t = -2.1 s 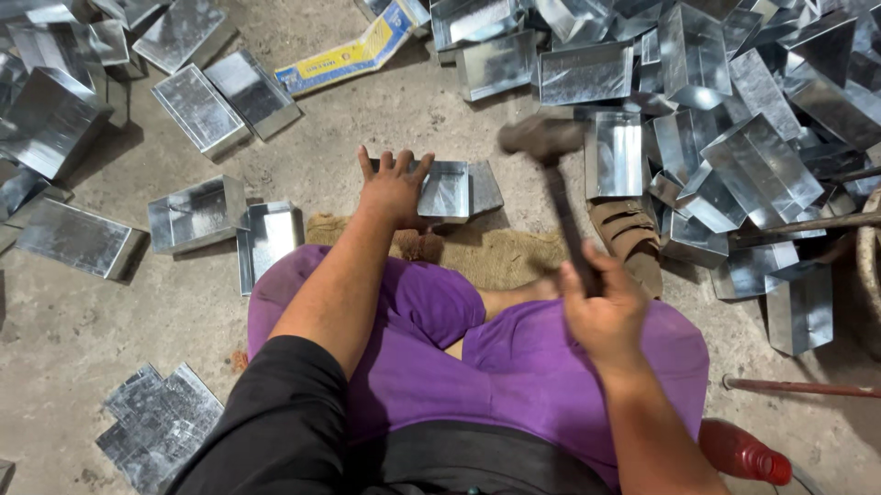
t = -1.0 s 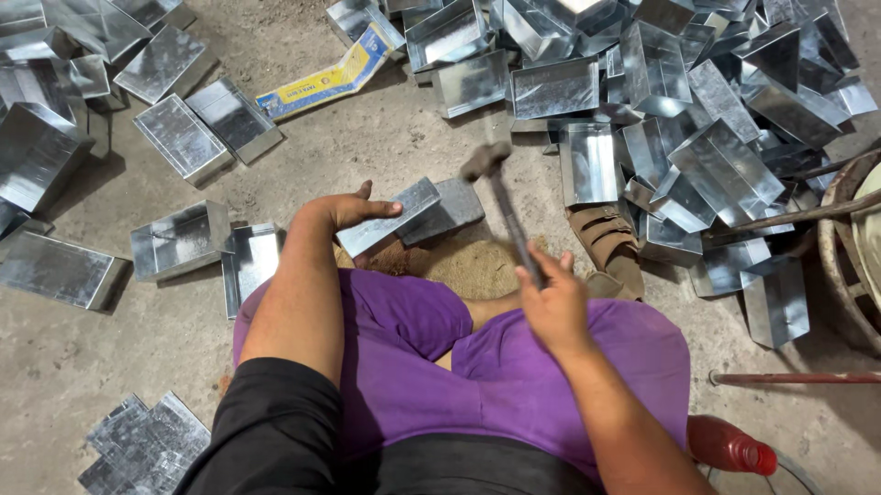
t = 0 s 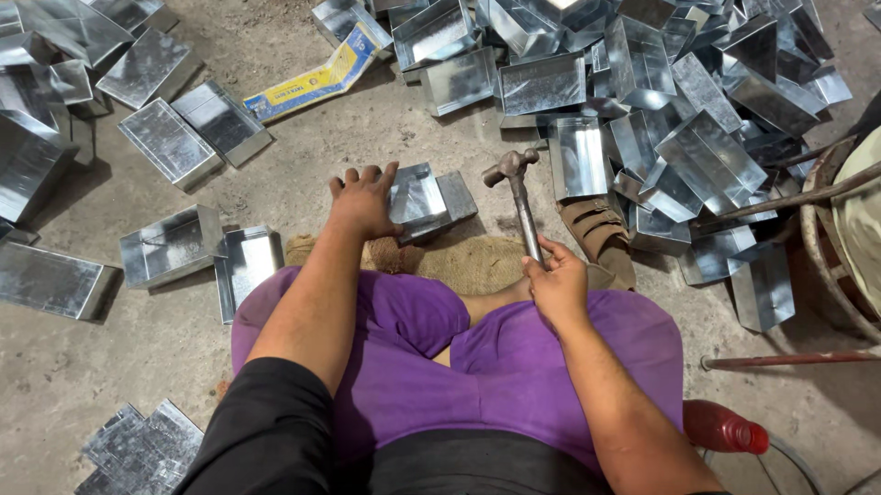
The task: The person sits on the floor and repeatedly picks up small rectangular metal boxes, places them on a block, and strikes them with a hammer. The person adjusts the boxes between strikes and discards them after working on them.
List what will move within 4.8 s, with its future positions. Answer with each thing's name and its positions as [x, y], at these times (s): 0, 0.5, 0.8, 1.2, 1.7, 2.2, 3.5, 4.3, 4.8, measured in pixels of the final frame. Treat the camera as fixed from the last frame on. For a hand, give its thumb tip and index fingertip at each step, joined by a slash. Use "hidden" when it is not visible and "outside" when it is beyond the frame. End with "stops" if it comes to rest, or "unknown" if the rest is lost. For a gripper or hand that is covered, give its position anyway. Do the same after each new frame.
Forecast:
ball-peen hammer: [523, 206] [514, 204] [481, 229] [494, 225] [497, 238] [594, 161] [467, 241] [500, 241] [491, 260]
rectangular sheet-metal box: [402, 201] [401, 203] [405, 200] [406, 204] [421, 201] [435, 205] [678, 138] hidden hidden
rectangular sheet-metal box: [171, 246] [171, 246] [171, 246] [171, 246] [171, 246] [171, 246] [171, 246] [171, 246] [207, 281]
left hand: [401, 236]/[394, 162] [407, 236]/[395, 162] [404, 235]/[397, 163] [403, 235]/[393, 164] [420, 240]/[397, 169] [430, 249]/[411, 175] [644, 153]/[754, 59] [264, 278]/[211, 259] [263, 245]/[253, 247]
right hand: [524, 261]/[534, 236] [521, 263]/[532, 239] [509, 274]/[509, 249] [506, 270]/[515, 255] [501, 268]/[504, 255] [570, 231]/[602, 197] [488, 282]/[482, 261] [511, 278]/[516, 269] [502, 282]/[493, 284]

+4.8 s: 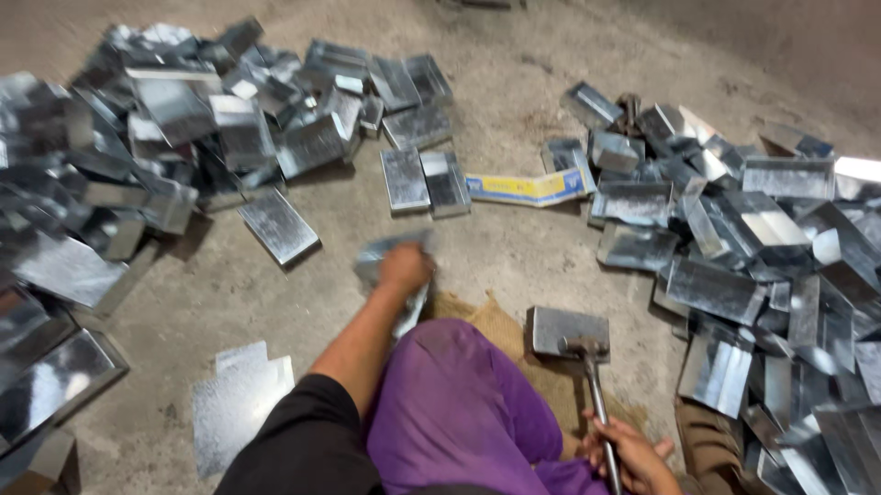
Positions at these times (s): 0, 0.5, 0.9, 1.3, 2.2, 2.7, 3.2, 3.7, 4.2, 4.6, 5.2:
ball-peen hammer: [596, 392] [624, 393] [641, 386] [606, 375] [633, 365] [631, 385] [641, 398] [691, 385] outside [632, 321] [717, 375]
rectangular sheet-metal box: [392, 261] [552, 297] [569, 312] [571, 300] [545, 315] [575, 309] [578, 317] [579, 302] [603, 318] [599, 316] [571, 296]
left hand: [431, 260]/[422, 257] [569, 339]/[570, 333] [536, 339]/[565, 280] [540, 331]/[564, 275] [553, 310]/[525, 279] [552, 335]/[551, 277] [561, 291]/[568, 286] [579, 300]/[584, 296] [565, 309]/[580, 287] [568, 315]/[578, 294] [570, 302]/[577, 299]
right hand: [597, 418]/[583, 415] [608, 409]/[604, 409] [622, 435]/[636, 432] [601, 429]/[616, 410] [620, 416]/[635, 408] [609, 429]/[616, 418] [615, 434]/[620, 423] [657, 421]/[673, 413] outside [649, 382]/[660, 361] [670, 421]/[682, 419]

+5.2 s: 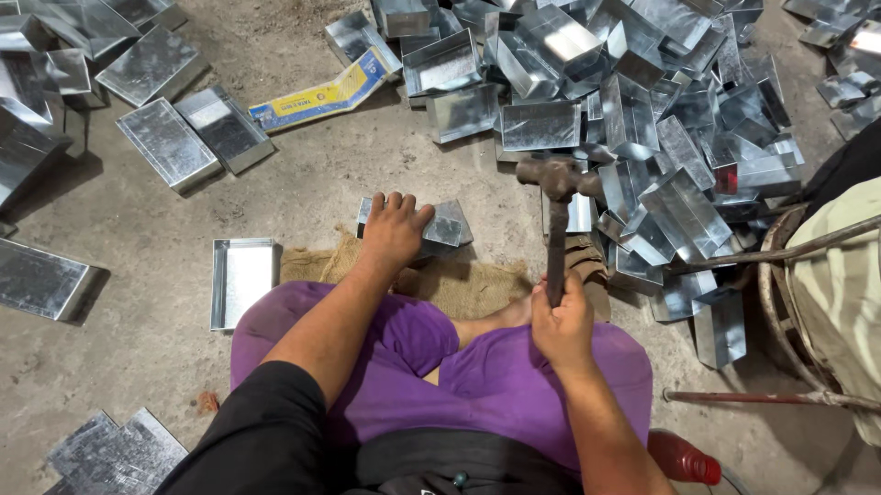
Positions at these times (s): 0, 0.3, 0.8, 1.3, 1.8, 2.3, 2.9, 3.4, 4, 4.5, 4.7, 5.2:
ball-peen hammer: [556, 231] [496, 253] [489, 252] [509, 270] [508, 271] [524, 244] [520, 246] [796, 288] [545, 194] [491, 243] [515, 231] [496, 245]
rectangular sheet-metal box: [410, 224] [413, 227] [409, 225] [417, 225] [411, 239] [411, 230] [411, 226] [444, 225] [410, 226] [408, 215] [406, 216] [407, 233]
left hand: [419, 223]/[424, 216] [419, 225]/[425, 218] [416, 224]/[420, 217] [425, 216]/[413, 178] [401, 247]/[406, 196] [416, 221]/[419, 215] [417, 221]/[421, 213] [411, 229]/[421, 206] [406, 218]/[418, 209] [416, 207]/[420, 204] [412, 208]/[414, 205] [397, 216]/[404, 200]
right hand: [537, 290]/[545, 283] [511, 306]/[515, 292] [498, 306]/[504, 288] [500, 293]/[497, 292] [496, 293]/[498, 291] [515, 290]/[523, 285] [517, 293]/[519, 289] [666, 298]/[652, 299] [534, 252]/[536, 254] [494, 282]/[503, 281] [507, 279]/[512, 276] [492, 284]/[499, 289]

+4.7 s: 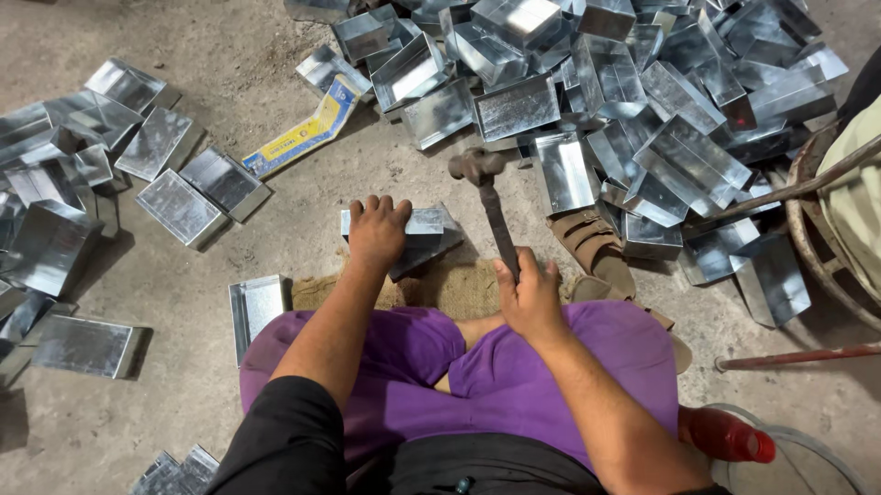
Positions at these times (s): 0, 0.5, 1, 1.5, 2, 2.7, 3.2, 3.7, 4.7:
ball-peen hammer: [494, 214] [488, 232] [476, 237] [476, 230] [697, 235] [549, 204] [488, 239] [486, 233] [498, 245]
rectangular sheet-metal box: [394, 226] [401, 241] [412, 244] [413, 241] [385, 252] [382, 250] [396, 239] [392, 235] [412, 222]
left hand: [397, 217]/[400, 213] [386, 227]/[390, 210] [407, 283]/[406, 214] [409, 277]/[402, 212] [378, 248]/[354, 229] [378, 252]/[355, 232] [391, 275]/[370, 210] [417, 266]/[388, 199] [383, 221]/[385, 202]
right hand: [496, 264]/[502, 260] [492, 272]/[502, 275] [491, 273]/[503, 265] [492, 268]/[502, 261] [616, 269]/[605, 255] [518, 265]/[520, 266] [496, 282]/[504, 281] [499, 277]/[508, 278] [510, 283]/[514, 275]

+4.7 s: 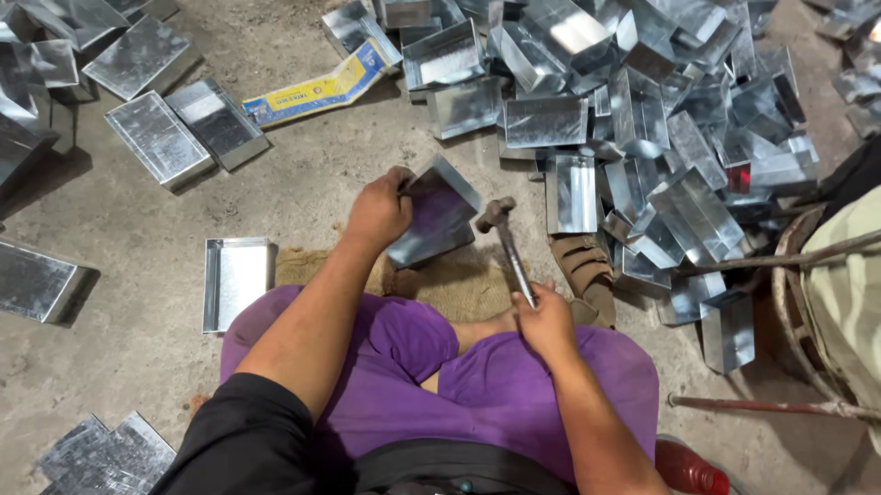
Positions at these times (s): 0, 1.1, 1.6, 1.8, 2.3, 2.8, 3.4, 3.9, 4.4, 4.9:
ball-peen hammer: [511, 253] [512, 185] [489, 203] [560, 212] [558, 219] [474, 231] [529, 220] [523, 214] [491, 234] [487, 219]
rectangular sheet-metal box: [432, 209] [471, 218] [456, 215] [446, 226] [391, 228] [391, 214] [402, 220] [402, 211] [404, 211] [406, 220]
left hand: [404, 200]/[410, 182] [434, 218]/[436, 193] [426, 214]/[428, 188] [424, 212]/[421, 188] [406, 212]/[413, 200] [402, 210]/[414, 184] [389, 234]/[402, 168] [416, 254]/[395, 170] [406, 253]/[398, 178] [399, 262]/[403, 187]
right hand: [515, 292]/[518, 286] [509, 242]/[521, 217] [506, 261]/[511, 247] [533, 263]/[535, 262] [534, 259]/[540, 250] [484, 263]/[488, 248] [514, 246]/[514, 238] [514, 246]/[516, 243] [499, 265]/[504, 249] [491, 254]/[497, 243]

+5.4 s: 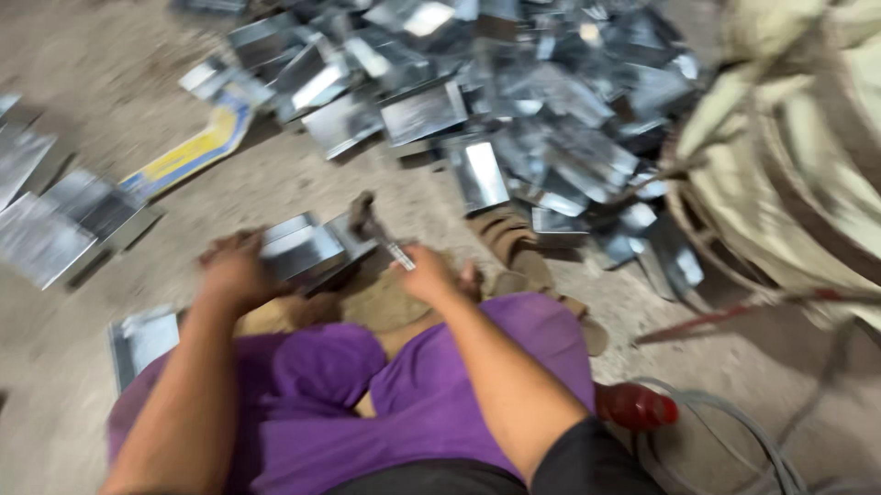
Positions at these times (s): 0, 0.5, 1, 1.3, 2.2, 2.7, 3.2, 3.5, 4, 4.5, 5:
ball-peen hammer: [385, 241] [377, 253] [377, 252] [409, 254] [423, 255] [435, 182] [474, 164] [606, 197] [361, 163] [428, 189] [395, 219]
rectangular sheet-metal box: [292, 252] [484, 142] [575, 99] stops
rectangular sheet-metal box: [145, 346] [145, 346] [145, 346] [181, 334] [246, 229] [311, 232] [333, 220] [354, 218] [341, 218] [300, 229] [312, 226]
left hand: [298, 293]/[265, 228] [452, 143]/[491, 67] [260, 215]/[231, 179] [166, 340]/[121, 335] [265, 215]/[269, 199] [312, 219]/[313, 217] [309, 221]/[310, 199] [334, 235]/[331, 207] [329, 230]/[327, 206] [309, 218]/[317, 213] [311, 222]/[318, 213]
right hand: [394, 263]/[399, 256] [386, 280]/[398, 278] [386, 280]/[397, 267] [417, 279]/[427, 273] [418, 266]/[425, 270] [430, 222]/[434, 208] [463, 200]/[464, 192] [611, 177]/[594, 186] [376, 207]/[384, 180] [424, 225]/[426, 215] [405, 242]/[406, 236]

